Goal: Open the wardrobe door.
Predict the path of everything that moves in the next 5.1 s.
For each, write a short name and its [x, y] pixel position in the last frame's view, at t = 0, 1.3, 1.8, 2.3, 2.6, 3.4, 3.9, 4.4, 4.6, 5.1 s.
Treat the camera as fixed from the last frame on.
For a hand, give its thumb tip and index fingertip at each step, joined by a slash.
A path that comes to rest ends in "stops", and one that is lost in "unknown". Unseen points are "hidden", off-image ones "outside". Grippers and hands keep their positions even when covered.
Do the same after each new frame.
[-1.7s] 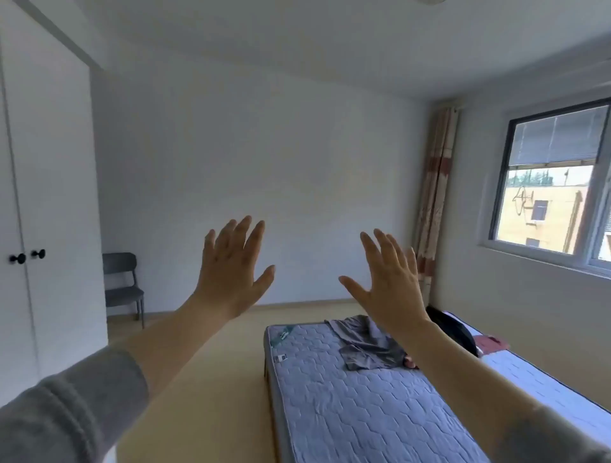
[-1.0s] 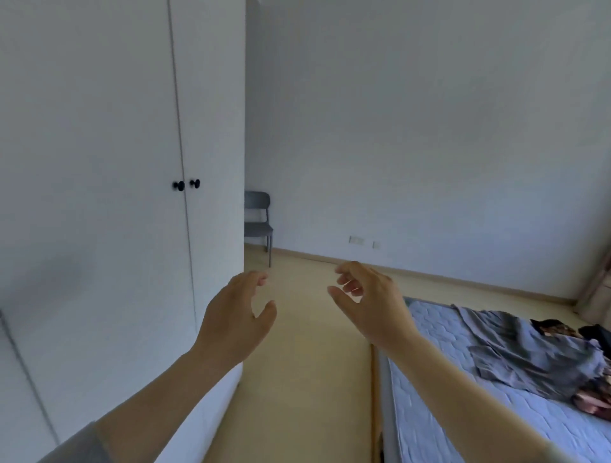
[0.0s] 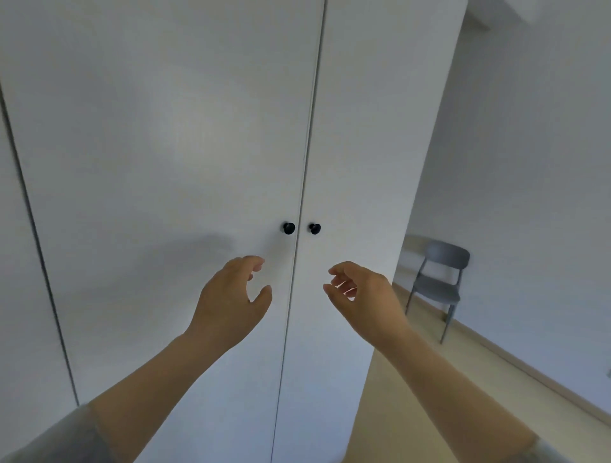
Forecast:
white wardrobe door with black knob: [355, 220] [375, 202] [382, 214] [394, 218] [388, 223] [423, 238] [480, 263] [495, 262] stops
left hand: [266, 285]/[263, 260] [285, 244]/[269, 207] [293, 237]/[284, 211] [334, 229]/[355, 221] [354, 229]/[362, 222] [364, 263]/[365, 246] [423, 284]/[423, 268] [450, 290]/[456, 276] [443, 291]/[448, 278] [365, 277]/[366, 264]
right hand: [327, 285]/[328, 274] [319, 243]/[315, 226] [337, 254]/[337, 239] [352, 277]/[372, 241] [330, 283]/[373, 250] [400, 312]/[416, 265] [504, 327]/[511, 333] [544, 314]/[552, 327] [550, 310]/[560, 305] [419, 291]/[421, 283]

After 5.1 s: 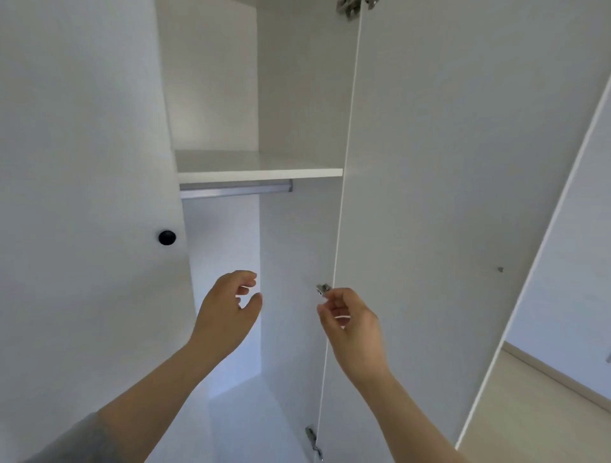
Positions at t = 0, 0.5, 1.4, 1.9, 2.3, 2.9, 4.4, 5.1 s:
white wardrobe door with black knob: [86, 239] [86, 239] [69, 239] [42, 248] outside outside outside outside
left hand: [256, 294]/[258, 276] [167, 253]/[154, 231] [164, 276]/[172, 267] [152, 293]/[152, 270] outside unknown
right hand: [322, 307]/[322, 298] [254, 278]/[251, 272] [220, 212]/[206, 203] [170, 203]/[152, 208] [117, 267]/[102, 255] unknown

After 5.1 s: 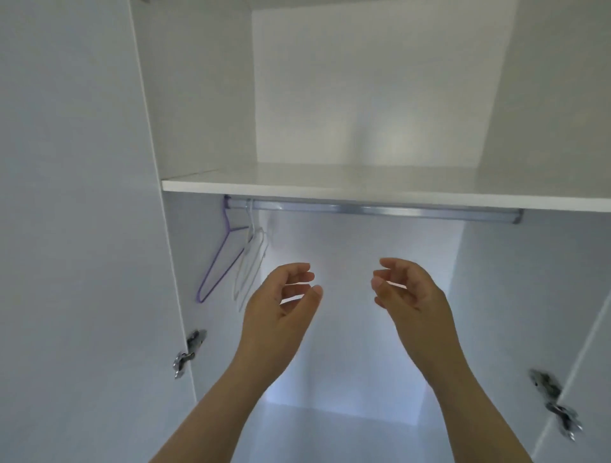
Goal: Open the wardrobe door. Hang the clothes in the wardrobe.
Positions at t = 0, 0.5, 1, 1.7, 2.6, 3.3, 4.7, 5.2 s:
left hand: [315, 287]/[313, 268] [565, 323]/[569, 294] unknown
right hand: [375, 279]/[378, 263] outside unknown

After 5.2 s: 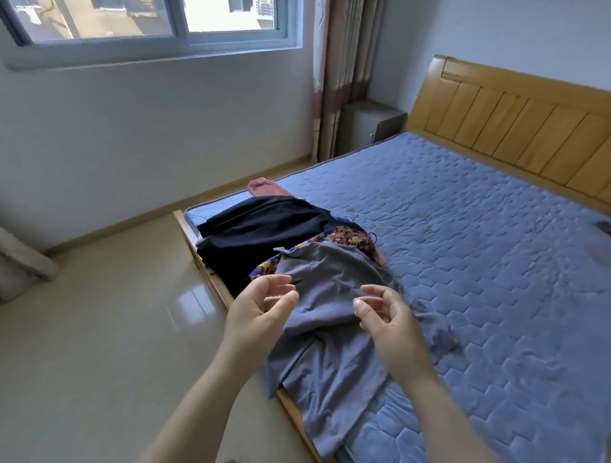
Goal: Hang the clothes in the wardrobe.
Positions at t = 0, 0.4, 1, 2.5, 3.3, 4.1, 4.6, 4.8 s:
grey T-shirt on purple hanger: [334, 329] [334, 329] [334, 329] [334, 303] [334, 316] [325, 263] [277, 200] [227, 179]
left hand: [292, 295]/[293, 281] [260, 228]/[263, 219] [293, 188]/[297, 183] [348, 238]/[342, 237] [360, 250]/[356, 252] [342, 188]/[335, 193] [277, 120]/[263, 126] [217, 101]/[202, 110]
right hand: [356, 303]/[358, 292] [311, 250]/[314, 241] [338, 207]/[342, 201] [366, 253]/[370, 251] [368, 265]/[371, 263] [378, 220]/[390, 214] [329, 145]/[328, 145] [267, 122]/[267, 123]

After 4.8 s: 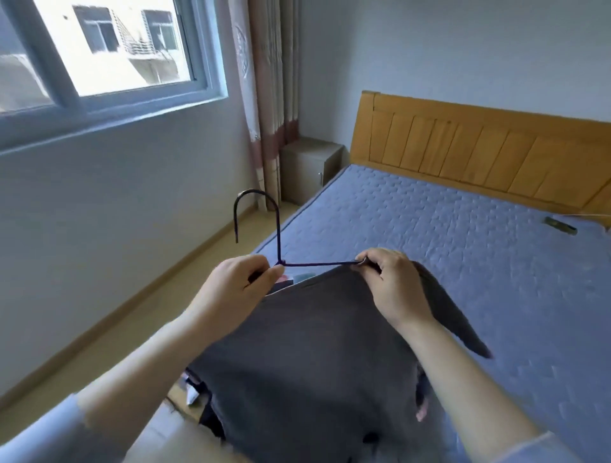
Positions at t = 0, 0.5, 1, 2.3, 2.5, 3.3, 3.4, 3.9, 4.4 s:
grey T-shirt on purple hanger: [310, 377] [15, 449] [176, 352] [288, 329] [305, 341] [289, 333] [290, 333] [292, 324] [305, 324]
black sweatshirt with bear-print sleeve on white hanger: [205, 410] [205, 410] [205, 410] [205, 410] [205, 410] [346, 347] [346, 347] [344, 342] [333, 340]
left hand: [280, 265]/[254, 287] [36, 271]/outside [174, 273]/[166, 295] [314, 283]/[316, 283] [326, 293]/[326, 292] [340, 314]/[339, 313] [340, 313]/[339, 313] [335, 304]/[334, 301] [324, 269]/[326, 270]
right hand: [355, 266]/[354, 266] [156, 277]/[160, 283] [265, 278]/[264, 272] [367, 293]/[366, 291] [373, 295]/[372, 294] [381, 298]/[388, 297] [379, 299]/[387, 298] [365, 284]/[371, 291] [359, 276]/[370, 287]

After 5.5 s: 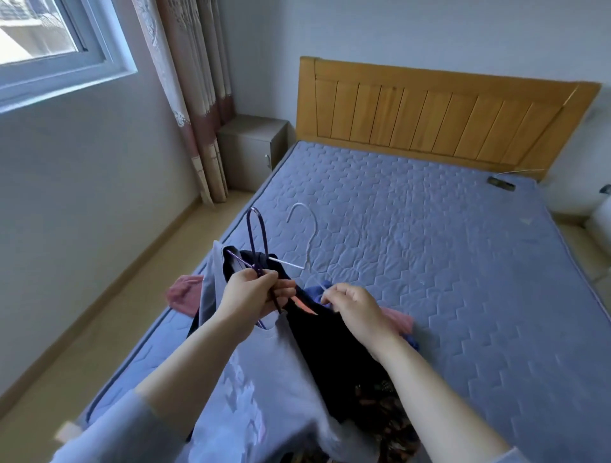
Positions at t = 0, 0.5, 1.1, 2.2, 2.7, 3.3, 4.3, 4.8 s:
grey T-shirt on purple hanger: [263, 396] outside hidden hidden hidden hidden hidden hidden
black sweatshirt with bear-print sleeve on white hanger: [339, 368] outside hidden hidden hidden hidden hidden hidden
left hand: [276, 273]/[280, 277] [224, 281]/[226, 317] unknown
right hand: [324, 293]/[320, 307] [402, 330]/[417, 392] unknown

